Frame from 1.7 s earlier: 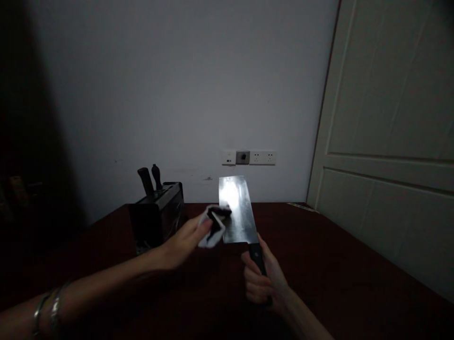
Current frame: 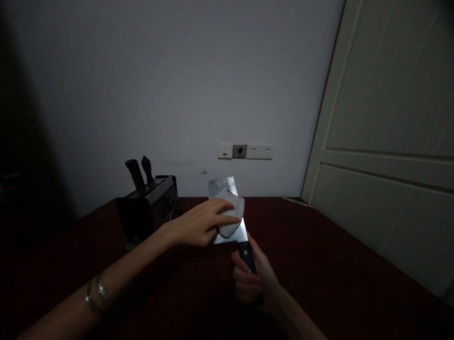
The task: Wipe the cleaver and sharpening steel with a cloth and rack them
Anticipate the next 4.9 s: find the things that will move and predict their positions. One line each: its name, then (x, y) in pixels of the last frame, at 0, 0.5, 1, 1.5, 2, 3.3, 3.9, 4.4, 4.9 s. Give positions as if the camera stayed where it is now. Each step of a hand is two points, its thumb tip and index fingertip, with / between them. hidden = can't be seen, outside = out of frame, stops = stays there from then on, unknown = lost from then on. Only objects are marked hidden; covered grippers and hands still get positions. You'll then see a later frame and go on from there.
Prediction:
cleaver with black handle: (230, 218) (225, 215) (222, 215) (221, 216) (220, 217) (219, 217) (221, 216) (221, 216) (218, 217)
white cloth: (228, 213) (234, 227) (234, 225) (234, 225) (233, 226) (231, 223) (235, 224) (233, 224) (230, 225)
left hand: (218, 230)/(244, 223) (235, 244)/(247, 227) (236, 246)/(246, 227) (236, 245)/(247, 219) (236, 245)/(246, 222) (235, 245)/(245, 225) (241, 248)/(241, 234) (238, 246)/(245, 232) (233, 249)/(243, 236)
right hand: (245, 235)/(251, 270) (242, 238)/(245, 271) (240, 239)/(242, 273) (237, 241)/(239, 274) (238, 244)/(240, 276) (229, 277)/(232, 270) (230, 271)/(234, 267) (229, 272)/(232, 268) (225, 274)/(228, 270)

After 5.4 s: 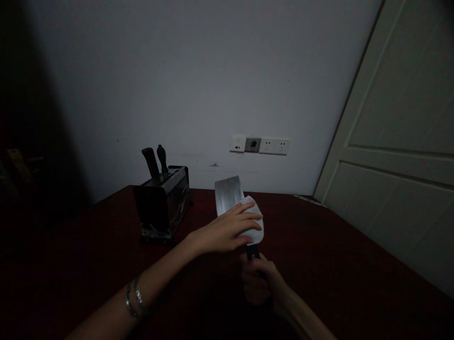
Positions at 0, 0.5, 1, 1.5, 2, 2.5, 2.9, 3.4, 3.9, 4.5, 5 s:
cleaver with black handle: (234, 212) (242, 216) (246, 205) (246, 202) (241, 205) (242, 207) (239, 208) (234, 208) (228, 208) (234, 205) (235, 205)
white cloth: (249, 221) (231, 192) (198, 172) (201, 167) (244, 203) (245, 206) (248, 214) (246, 217) (245, 220) (250, 218) (251, 218)
left hand: (252, 242)/(265, 233) (228, 193)/(234, 181) (199, 169)/(197, 160) (204, 174)/(206, 161) (234, 219)/(250, 215) (240, 222)/(251, 208) (240, 233)/(254, 217) (237, 235)/(254, 220) (232, 235)/(256, 226) (239, 232)/(259, 224) (240, 231)/(257, 221)
right hand: (246, 265)/(249, 267) (254, 240)/(244, 257) (246, 231)/(246, 242) (238, 230)/(241, 235) (236, 236)/(241, 245) (238, 238)/(241, 247) (237, 241)/(240, 248) (234, 247)/(236, 252) (232, 247)/(233, 252) (235, 246)/(236, 250) (236, 245)/(236, 249)

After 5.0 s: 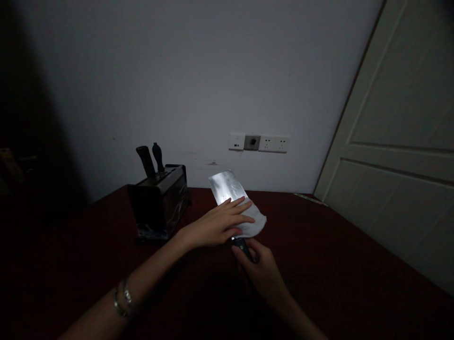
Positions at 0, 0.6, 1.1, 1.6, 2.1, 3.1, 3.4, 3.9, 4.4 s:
cleaver with black handle: (233, 205) (234, 206) (236, 204) (250, 206) (250, 205) (247, 214) (249, 215) (248, 229) (229, 183)
white cloth: (249, 220) (249, 220) (255, 220) (220, 174) (222, 226) (210, 242) stops
left hand: (239, 232)/(256, 222) (239, 232)/(257, 224) (248, 230)/(261, 222) (215, 186)/(222, 173) (219, 229)/(226, 224) (214, 206)/(222, 191) (234, 252)/(262, 217) (243, 242)/(271, 224) (227, 193)/(241, 172)
right hand: (234, 247)/(234, 251) (235, 245)/(236, 251) (235, 243)/(237, 251) (244, 232)/(246, 244) (246, 234)/(251, 244) (248, 211)/(238, 224) (246, 204)/(233, 211) (241, 213)/(226, 219) (250, 200)/(215, 254)

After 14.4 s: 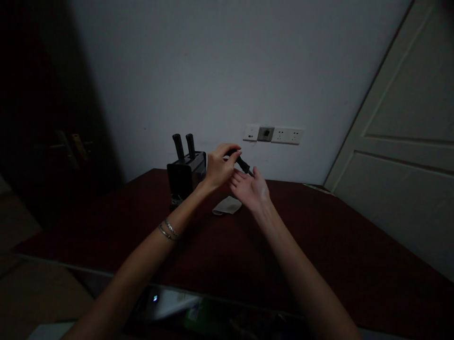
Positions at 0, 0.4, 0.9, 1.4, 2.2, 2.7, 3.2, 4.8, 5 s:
white cloth: (227, 206) (227, 206) (227, 206) (230, 206) (246, 200) (249, 202) (246, 203) hidden (247, 174)
sharpening steel with black handle: (248, 171) (248, 181) (259, 186) (255, 199) (248, 198) (244, 197) (241, 198) (251, 199) (248, 199)
left hand: (239, 152)/(241, 150) (239, 178)/(240, 176) (249, 217)/(251, 217) (226, 203)/(221, 202) (236, 188)/(246, 196) (241, 203)/(245, 202) (245, 208)/(245, 206) unknown
right hand: (253, 167)/(236, 166) (251, 176)/(245, 175) (257, 187)/(252, 194) (255, 201)/(253, 210) (248, 204)/(246, 213) (245, 207)/(244, 214) (243, 206)/(243, 216) (250, 201)/(249, 213) (248, 202)/(245, 214)

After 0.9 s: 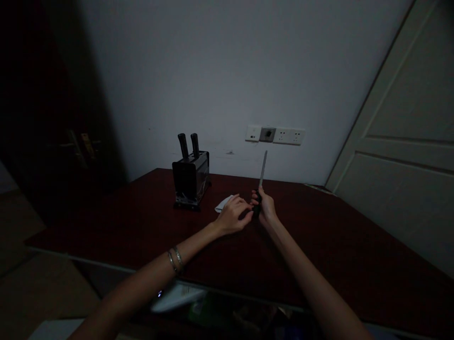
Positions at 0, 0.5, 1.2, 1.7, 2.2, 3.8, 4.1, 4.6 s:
white cloth: (226, 203) (233, 204) (249, 197) (251, 200) (248, 201) hidden (250, 173) (241, 164)
sharpening steel with black handle: (261, 184) (257, 197) (250, 196) (246, 195) (244, 195) (253, 197) (250, 197) (248, 195)
left hand: (251, 213)/(253, 213) (229, 201)/(224, 200) (238, 187)/(248, 195) (244, 201)/(247, 200) (247, 205)/(247, 204) unknown
right hand: (259, 185)/(255, 192) (257, 198)/(255, 208) (251, 202)/(248, 210) (247, 204)/(246, 212) (246, 203)/(245, 213) (253, 198)/(251, 210) (250, 199)/(248, 211) (249, 199)/(248, 210)

